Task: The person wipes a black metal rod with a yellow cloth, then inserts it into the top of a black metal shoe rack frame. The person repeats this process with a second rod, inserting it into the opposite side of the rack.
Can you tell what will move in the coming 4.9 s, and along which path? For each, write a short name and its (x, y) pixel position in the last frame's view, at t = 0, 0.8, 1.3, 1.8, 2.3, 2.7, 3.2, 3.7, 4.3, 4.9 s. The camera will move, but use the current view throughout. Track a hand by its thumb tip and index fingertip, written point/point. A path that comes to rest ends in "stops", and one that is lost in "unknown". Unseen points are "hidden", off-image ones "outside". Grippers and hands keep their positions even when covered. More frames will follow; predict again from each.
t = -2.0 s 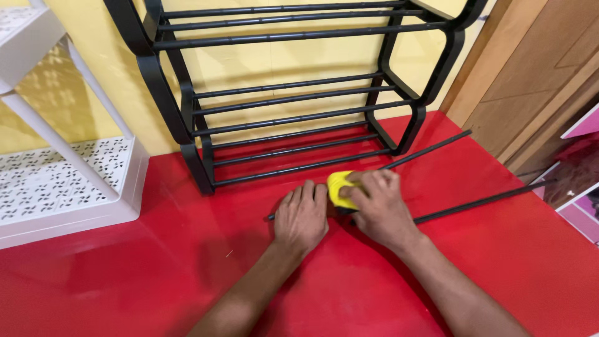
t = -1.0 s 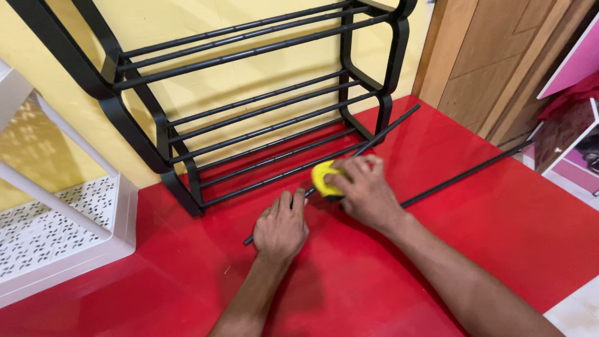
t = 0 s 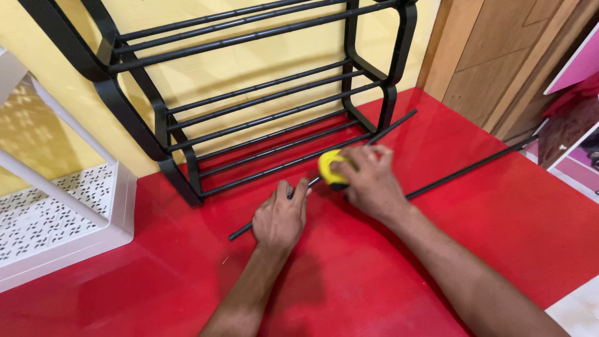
yellow cloth with black trim: (333, 168) (322, 179) (325, 177) (336, 171) (345, 161) (355, 156) (354, 155) (360, 147) (371, 137) (375, 137)
black metal rod: (325, 174) (310, 183) (311, 184) (308, 187) (298, 193) (292, 198) (289, 196) (292, 195) (298, 194) (299, 194)
right hand: (350, 182)/(335, 167) (340, 191)/(326, 176) (342, 190)/(328, 176) (351, 185)/(338, 170) (355, 183)/(343, 161) (365, 173)/(352, 153) (364, 171)/(353, 153) (368, 167)/(360, 144) (373, 159)/(370, 134) (376, 156)/(373, 134)

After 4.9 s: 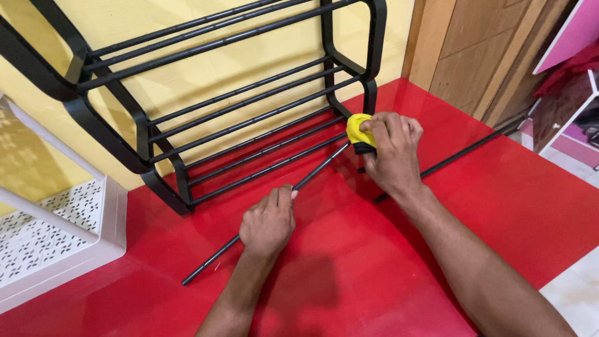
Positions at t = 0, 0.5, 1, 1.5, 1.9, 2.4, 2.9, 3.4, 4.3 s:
yellow cloth with black trim: (361, 132) (353, 137) (335, 152) (329, 162) (350, 146) (366, 133) (360, 135) (332, 156) (360, 134)
left hand: (293, 193)/(284, 190) (291, 193)/(283, 190) (291, 193)/(283, 191) (292, 192)/(283, 187) (294, 192)/(285, 183) (292, 190)/(285, 182) (280, 195)/(286, 177) (285, 193)/(288, 178) (291, 190)/(288, 179)
right hand: (364, 151)/(359, 129) (360, 155)/(355, 134) (352, 168)/(341, 149) (345, 174)/(335, 155) (356, 164)/(351, 142) (365, 149)/(366, 127) (367, 154)/(361, 131) (348, 171)/(336, 151) (367, 149)/(360, 129)

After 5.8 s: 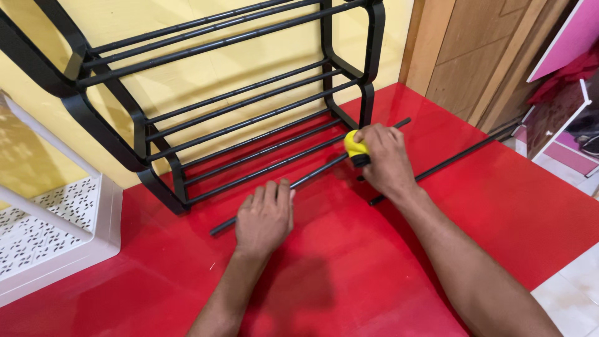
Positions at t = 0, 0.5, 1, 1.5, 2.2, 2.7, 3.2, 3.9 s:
yellow cloth with black trim: (357, 147) (329, 160) (321, 167) (325, 160) (327, 148) (319, 159) (327, 152) (336, 150)
black metal rod: (312, 175) (307, 172) (309, 170) (309, 167) (304, 160) (313, 161) (311, 163) (320, 157)
left hand: (291, 192)/(282, 182) (279, 186)/(271, 190) (282, 183)/(273, 188) (286, 180)/(279, 172) (278, 174)/(276, 163) (285, 176)/(279, 167) (284, 179)/(277, 175) (280, 179)/(267, 186)
right hand: (367, 162)/(355, 139) (342, 174)/(335, 151) (329, 180)/(326, 158) (330, 174)/(331, 150) (333, 164)/(329, 138) (335, 170)/(320, 149) (343, 166)/(330, 144) (338, 163)/(341, 138)

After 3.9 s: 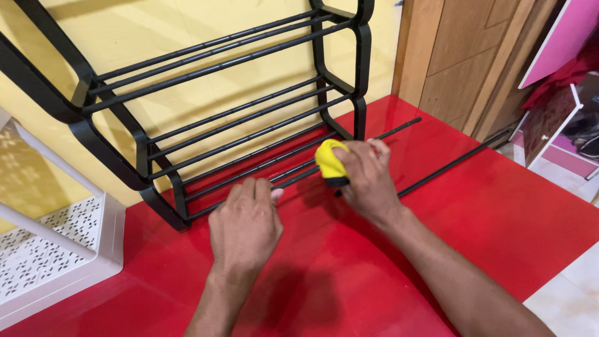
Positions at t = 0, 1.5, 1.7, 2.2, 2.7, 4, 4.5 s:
yellow cloth with black trim: (331, 161) (317, 174) (332, 161) (326, 169) (326, 171) (368, 140) (380, 151)
black metal rod: (315, 168) (314, 177) (310, 176) (315, 180) (316, 180) (391, 108) (366, 146)
left hand: (278, 191)/(265, 198) (278, 193)/(269, 193) (279, 192)/(268, 195) (291, 198)/(279, 198) (295, 200)/(286, 193) (271, 186)/(262, 163) (278, 208)/(274, 182)
right hand: (334, 173)/(335, 150) (325, 190)/(323, 160) (335, 182)/(333, 149) (329, 186)/(327, 155) (329, 188)/(326, 154) (359, 139)/(372, 119) (387, 134)/(376, 131)

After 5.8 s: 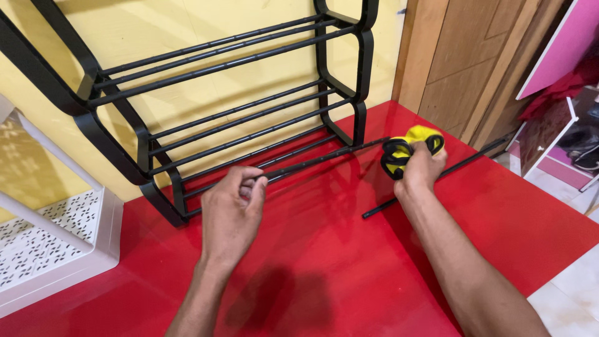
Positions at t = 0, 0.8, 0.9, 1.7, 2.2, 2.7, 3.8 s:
yellow cloth with black trim: (410, 150) (316, 182) (311, 188) (307, 190) (308, 192) (315, 187) (308, 194)
black metal rod: (334, 155) (325, 173) stops
left hand: (265, 179)/(259, 172) (297, 198)/(283, 169) (298, 199)/(283, 169) (292, 199)/(281, 167) (293, 200)/(282, 168) (293, 199)/(283, 171) (291, 187)/(286, 195)
right hand: (414, 142)/(422, 134) (315, 194)/(318, 170) (314, 199)/(315, 175) (313, 200)/(317, 185) (310, 202)/(317, 187) (314, 195)/(323, 181) (308, 207)/(318, 190)

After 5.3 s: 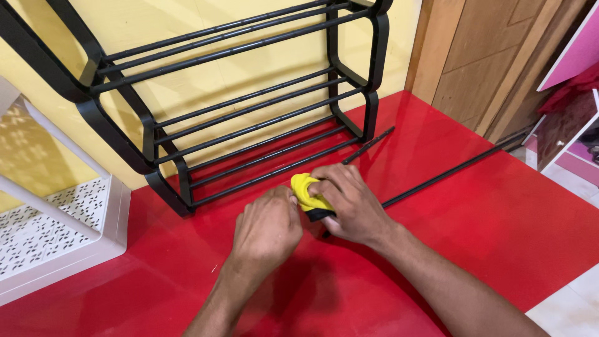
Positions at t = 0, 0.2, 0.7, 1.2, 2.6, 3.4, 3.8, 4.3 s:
yellow cloth with black trim: (309, 194) (324, 178) (321, 183) (321, 184) (348, 159) (330, 174) (321, 182) (320, 184)
black metal rod: (331, 172) (331, 173) (330, 176) (327, 177) (369, 128) (329, 163) (321, 168) (312, 174)
left hand: (292, 200)/(286, 201) (290, 207)/(282, 203) (292, 214)/(286, 207) (297, 211)/(287, 206) (294, 198)/(308, 193) (292, 195)/(289, 188) (294, 196)/(291, 181) (294, 197)/(286, 186)
right hand: (323, 207)/(317, 187) (329, 197)/(324, 175) (329, 203)/(321, 179) (331, 204)/(321, 180) (345, 173)/(349, 167) (334, 184)/(336, 171) (330, 192)/(327, 178) (327, 191)/(327, 182)

